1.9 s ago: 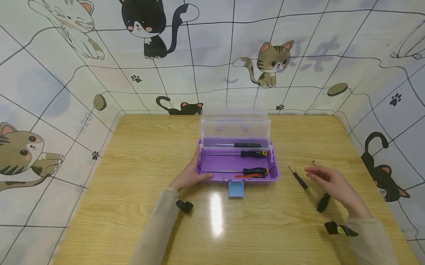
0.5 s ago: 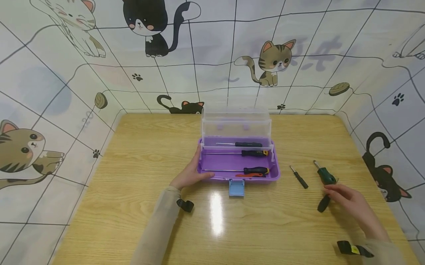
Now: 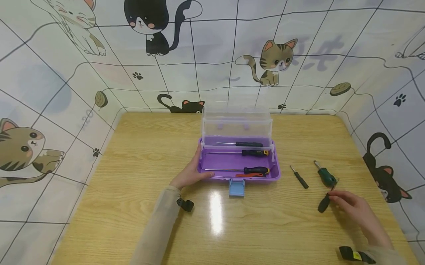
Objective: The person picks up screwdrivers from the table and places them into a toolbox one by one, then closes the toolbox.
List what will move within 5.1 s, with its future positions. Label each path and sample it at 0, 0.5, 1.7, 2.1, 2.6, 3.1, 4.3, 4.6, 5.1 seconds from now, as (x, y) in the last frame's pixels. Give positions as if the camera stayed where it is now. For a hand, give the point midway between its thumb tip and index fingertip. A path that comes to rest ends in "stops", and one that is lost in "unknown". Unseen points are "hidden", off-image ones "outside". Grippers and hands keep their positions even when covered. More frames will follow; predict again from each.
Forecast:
long black-handled screwdriver: (327, 197) (328, 196) (333, 197) (338, 194) (343, 192) (346, 188) (330, 171) (321, 168) (312, 166)
right hand: (334, 195) (337, 199) (339, 198) (345, 198) (350, 197) (354, 192) (336, 179) (329, 177) (319, 172)

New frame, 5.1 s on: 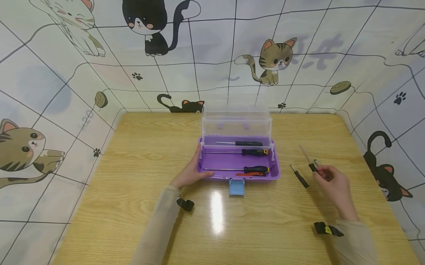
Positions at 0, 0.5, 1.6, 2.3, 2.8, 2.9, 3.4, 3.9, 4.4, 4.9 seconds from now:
long black-handled screwdriver: (311, 165) (305, 162) (292, 154) (285, 150) (275, 148) (273, 147) (266, 142) (258, 136) (249, 133) (245, 135)
right hand: (319, 171) (312, 168) (298, 158) (292, 154) (283, 152) (281, 151) (274, 146) (266, 139) (257, 136) (252, 136)

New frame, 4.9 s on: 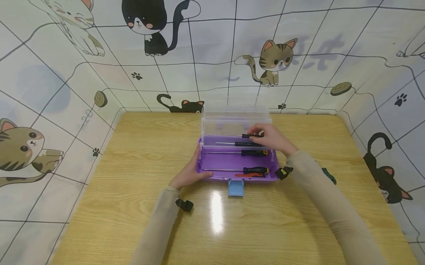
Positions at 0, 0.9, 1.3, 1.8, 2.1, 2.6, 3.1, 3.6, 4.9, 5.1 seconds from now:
right hand: (252, 137) (249, 133) (260, 131) (274, 134) (281, 140) (291, 155) (296, 165) (302, 171) (301, 177) (301, 177)

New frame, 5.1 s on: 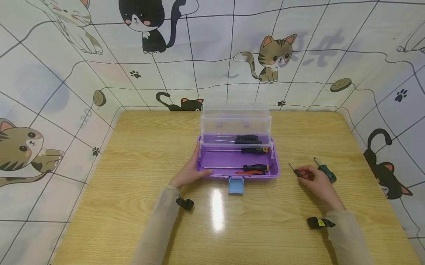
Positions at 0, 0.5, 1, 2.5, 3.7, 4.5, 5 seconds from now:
small black screwdriver: (298, 174) (297, 173) (295, 167) (291, 151) (290, 139) (284, 131) (277, 130)
right hand: (301, 174) (301, 172) (299, 167) (294, 151) (293, 140) (287, 132) (280, 130)

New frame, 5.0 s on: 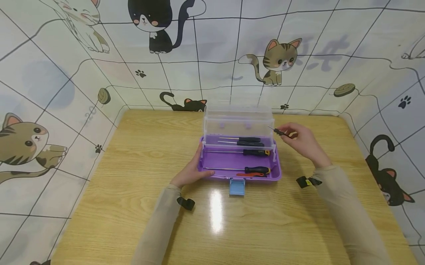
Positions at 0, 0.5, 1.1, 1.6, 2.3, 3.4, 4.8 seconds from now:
small black screwdriver: (280, 132) (269, 130) (256, 127) (251, 120) (242, 112) (244, 116) (244, 116)
right hand: (283, 133) (272, 131) (258, 128) (254, 121) (246, 112) (250, 112) (279, 128)

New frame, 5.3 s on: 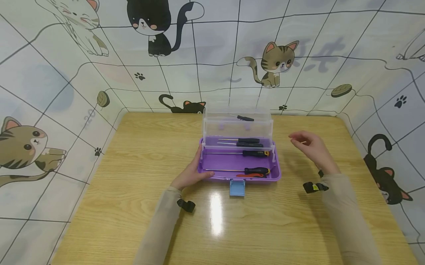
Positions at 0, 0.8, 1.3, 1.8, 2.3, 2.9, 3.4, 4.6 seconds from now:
stubby green-handled screwdriver: (321, 173) (321, 173) (321, 173) (321, 173) (325, 172) (325, 174) (325, 172) (313, 165)
right hand: (293, 138) (310, 153) (316, 161) (323, 162) (325, 168) (325, 173) (325, 172) (313, 165)

